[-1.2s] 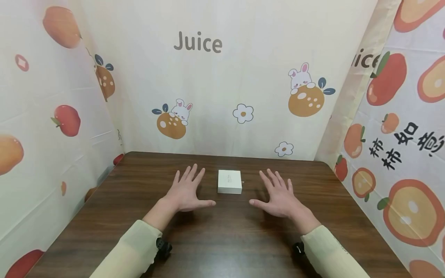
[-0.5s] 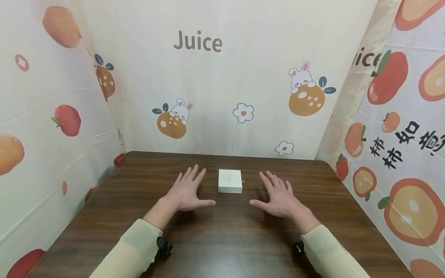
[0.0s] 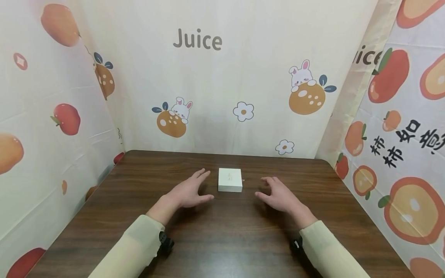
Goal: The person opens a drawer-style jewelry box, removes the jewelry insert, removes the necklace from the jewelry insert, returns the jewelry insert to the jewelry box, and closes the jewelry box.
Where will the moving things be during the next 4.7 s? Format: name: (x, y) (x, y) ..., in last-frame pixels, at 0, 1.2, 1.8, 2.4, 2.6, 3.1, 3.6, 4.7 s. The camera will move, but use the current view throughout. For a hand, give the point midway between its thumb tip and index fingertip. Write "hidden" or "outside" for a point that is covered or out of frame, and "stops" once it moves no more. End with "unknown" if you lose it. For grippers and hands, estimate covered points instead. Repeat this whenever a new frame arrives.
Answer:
left hand: (211, 185) (224, 184) stops
right hand: (259, 188) (243, 181) (243, 182) (244, 183) (244, 183) (247, 183) (248, 183) (252, 184)

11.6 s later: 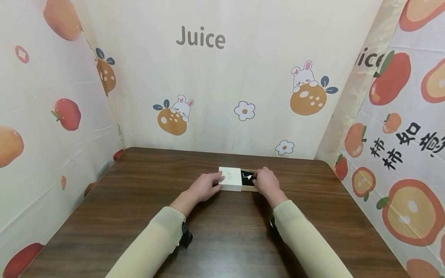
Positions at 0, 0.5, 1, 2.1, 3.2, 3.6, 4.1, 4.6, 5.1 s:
black square jewelry insert: (248, 178) (248, 178) (248, 177) (250, 176) (255, 169) (253, 166) (248, 165) (242, 165) (239, 166)
thin pendant necklace: (248, 177) (249, 176) (248, 174) (248, 173) (255, 165) (252, 163) (247, 162) (241, 162) (238, 162)
right hand: (255, 181) (257, 180) (257, 174) (258, 177) (265, 168) (263, 165) (257, 164) (253, 164) (250, 165)

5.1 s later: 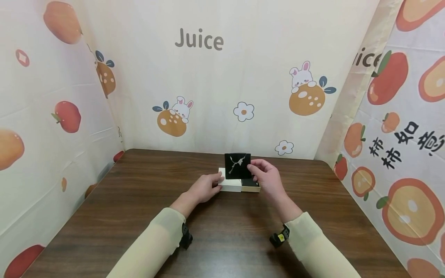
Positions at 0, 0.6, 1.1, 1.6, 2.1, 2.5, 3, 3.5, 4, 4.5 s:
left hand: (223, 182) (223, 185) (222, 179) (220, 162) (232, 167) (236, 168) (237, 169) (239, 168) stops

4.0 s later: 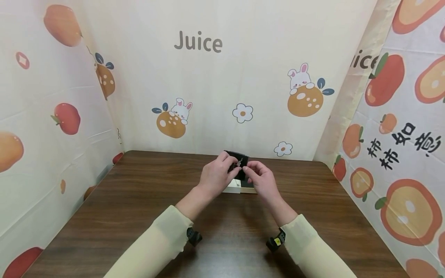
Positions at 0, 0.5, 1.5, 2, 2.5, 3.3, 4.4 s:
black square jewelry insert: (238, 165) (240, 167) (234, 169) (234, 170) (235, 170) (236, 172) (235, 174)
thin pendant necklace: (238, 163) (240, 161) (233, 153) (231, 147) (227, 142) (225, 136) (225, 138)
left hand: (239, 167) (238, 166) (231, 152) (225, 143) (218, 131) (211, 121) (212, 121)

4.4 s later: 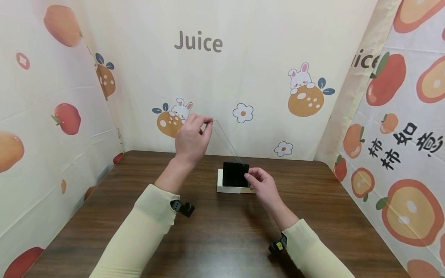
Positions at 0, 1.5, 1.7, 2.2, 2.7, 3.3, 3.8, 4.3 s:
thin pendant necklace: (225, 138) (207, 139) (205, 141) (195, 144) (188, 152) (175, 161) (175, 178) (175, 181)
left hand: (212, 121) (198, 119) (198, 120) (190, 126) (184, 133) (170, 142) (165, 152) (171, 169)

